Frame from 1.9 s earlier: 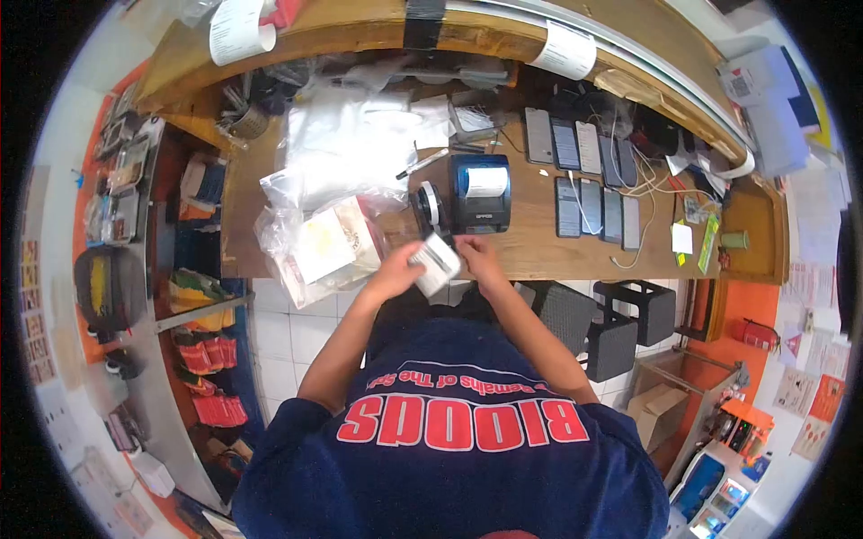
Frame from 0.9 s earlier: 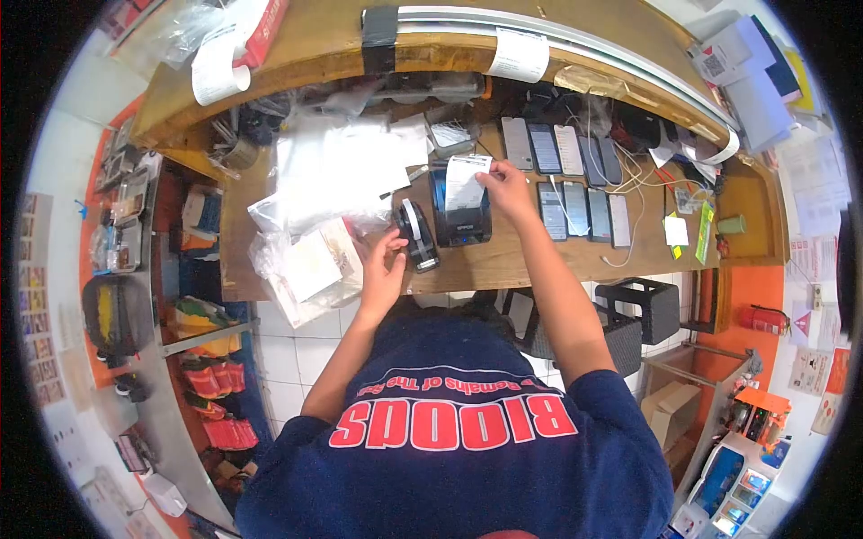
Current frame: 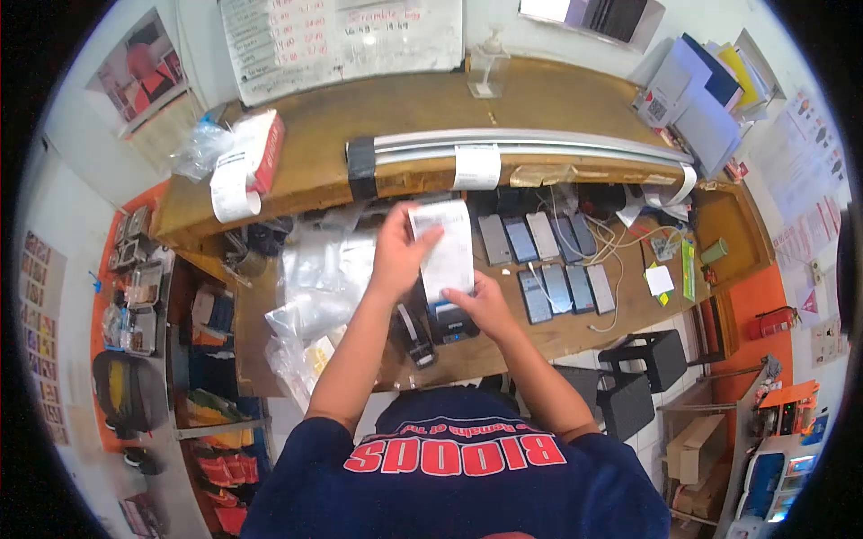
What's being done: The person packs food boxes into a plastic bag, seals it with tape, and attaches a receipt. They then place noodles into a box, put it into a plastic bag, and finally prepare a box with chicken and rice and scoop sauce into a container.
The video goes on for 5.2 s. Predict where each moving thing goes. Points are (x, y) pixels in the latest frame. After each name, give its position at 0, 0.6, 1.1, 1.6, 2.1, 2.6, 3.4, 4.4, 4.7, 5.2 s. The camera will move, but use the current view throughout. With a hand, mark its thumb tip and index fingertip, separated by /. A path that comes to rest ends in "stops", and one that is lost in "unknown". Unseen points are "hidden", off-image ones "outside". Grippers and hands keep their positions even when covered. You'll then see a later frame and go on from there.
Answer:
long white printed receipt: (444, 249) (436, 188) (435, 172) (436, 170) (419, 167) stops
white printed order slip: hidden hidden (449, 298) (449, 298) (449, 298) (449, 298) (449, 298) (450, 293) (449, 289) (444, 319)
left hand: (439, 233)/(428, 213) (434, 176)/(427, 153) (442, 177)/(432, 150) (455, 175)/(438, 153) (446, 179)/(425, 152) (448, 314)/(425, 293) (437, 398)/(418, 377) (427, 398)/(408, 372) (426, 398)/(408, 373) (420, 405)/(405, 376)
right hand: (445, 292)/(445, 274) (436, 257)/(430, 253) (506, 300)/(502, 297) (545, 323)/(541, 321) (552, 344)/(548, 347) (552, 336)/(546, 343) (526, 337)/(529, 348) (461, 298)/(464, 290) (456, 283)/(459, 282) (451, 340)/(458, 335)

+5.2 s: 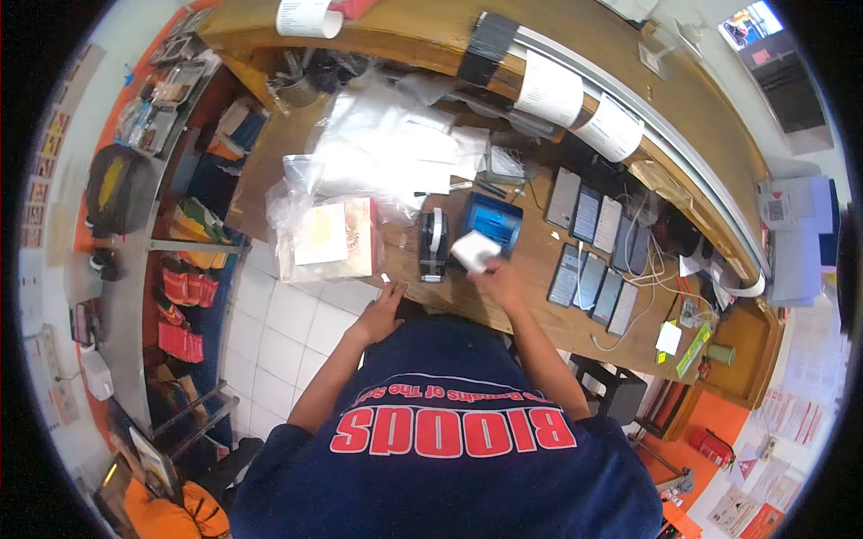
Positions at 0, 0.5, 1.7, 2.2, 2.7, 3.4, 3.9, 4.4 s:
white printed order slip: (475, 251) (411, 306) (235, 471) (308, 492) (299, 534) outside outside outside
left hand: (402, 321)/(403, 284) (403, 334)/(394, 316) (238, 480)/(235, 479) (308, 499)/(312, 500) (345, 520)/(349, 519) outside outside outside
right hand: (471, 277)/(480, 275) (422, 306)/(417, 296) (210, 462)/(210, 461) (179, 455)/(180, 454) (234, 528)/(236, 526) outside outside (289, 528)/(287, 526)

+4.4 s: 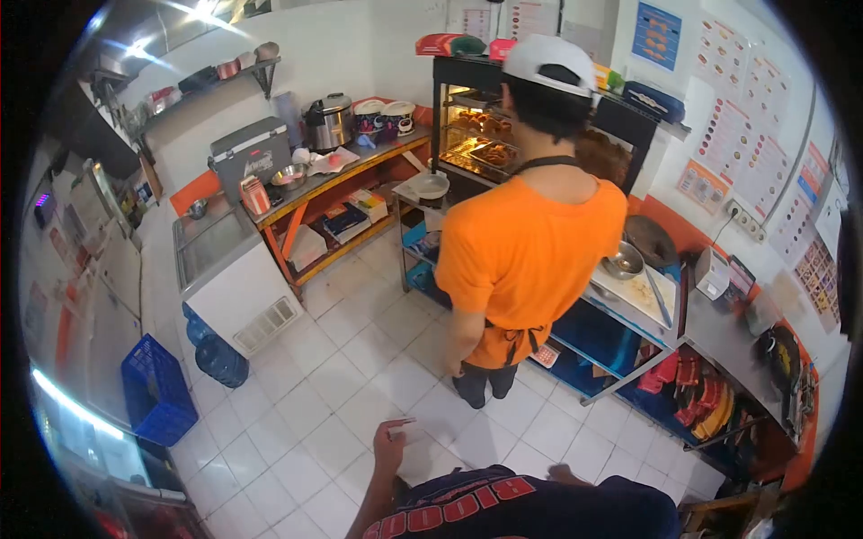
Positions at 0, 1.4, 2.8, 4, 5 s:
left hand: (403, 438)/(400, 426) (474, 57)/(477, 50) (516, 154)/(520, 145) unknown
right hand: (545, 479)/(547, 477) (360, 428)/(358, 425) outside unknown

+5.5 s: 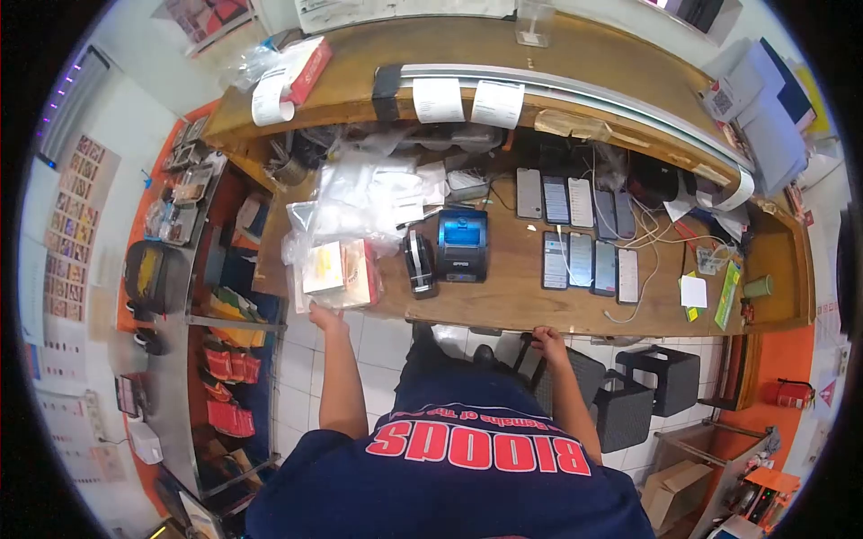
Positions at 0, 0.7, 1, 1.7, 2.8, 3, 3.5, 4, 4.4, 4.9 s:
short white paper receipt: (409, 209) (399, 185) (396, 185) (397, 170) hidden hidden hidden hidden hidden hidden
white receipt with black header: hidden hidden hidden hidden outside outside outside (481, 40) (389, 206) (386, 312)
left hand: (312, 298)/(317, 301) (411, 220)/(413, 182) (407, 217)/(409, 204) (404, 169)/(394, 167) (419, 195)/(420, 187) (421, 201)/(421, 192) (425, 194)/(429, 182) (486, 96)/(479, 63) (391, 196)/(400, 193) (391, 305)/(398, 300)
right hand: (537, 331)/(536, 329) (528, 323)/(529, 324) (528, 333)/(529, 333) (584, 163)/(581, 158) (647, 13)/(651, 13) outside/(661, 2) (685, 12)/(687, 18) (555, 69)/(550, 72) (446, 196)/(447, 191) (420, 277)/(422, 278)

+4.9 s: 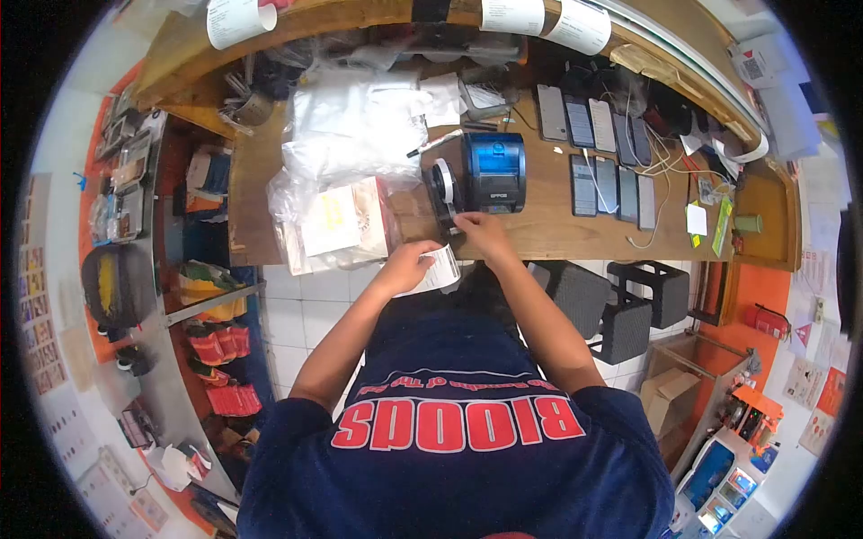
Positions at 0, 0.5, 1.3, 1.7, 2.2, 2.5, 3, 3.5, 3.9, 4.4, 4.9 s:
white receipt with black header: (434, 269) (456, 272) (445, 258) (335, 269) (325, 254) (329, 253) (332, 253) (332, 253) (327, 262) hidden (730, 3)
clear plastic bag of food boxes: (337, 224) (337, 224) (337, 224) (337, 224) (337, 224) (337, 224) (337, 224) (324, 232) (313, 241) (738, 43) (728, 35)
strip of clear tape: (453, 229) (471, 270) (451, 256) (322, 244) (321, 239) (325, 239) hidden hidden hidden hidden hidden
left hand: (434, 259)/(440, 249) (457, 260)/(466, 249) (432, 246)/(431, 248) (307, 256)/(312, 259) (303, 245)/(302, 244) (301, 246)/(306, 245) (304, 258)/(293, 264) (292, 301)/(285, 303) (313, 290)/(310, 288) (336, 250)/(327, 248) (387, 286)/(378, 285)
right hand: (458, 218)/(458, 217) (479, 290)/(483, 294) (468, 280)/(472, 284) (348, 239)/(366, 235) (347, 239)/(375, 232) (356, 237)/(380, 230) (366, 219)/(373, 208) (312, 236)/(308, 212) (311, 215)/(313, 203) unknown

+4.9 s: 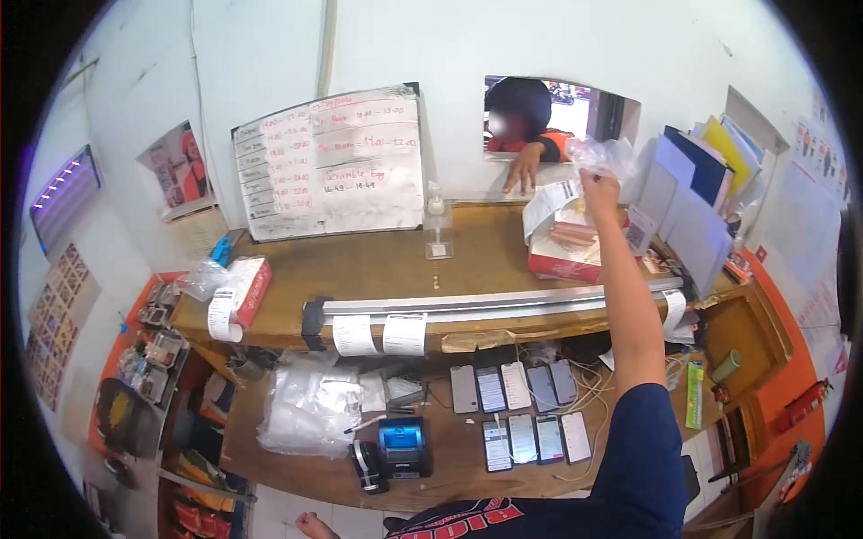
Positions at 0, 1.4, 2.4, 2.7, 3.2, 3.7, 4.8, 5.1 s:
small white order ticket: hidden hidden hidden hidden outside (203, 528) stops
left hand: (311, 512)/(308, 510) outside unknown
right hand: (580, 170)/(586, 173) (417, 379)/(428, 363) (142, 532)/(136, 527) unknown

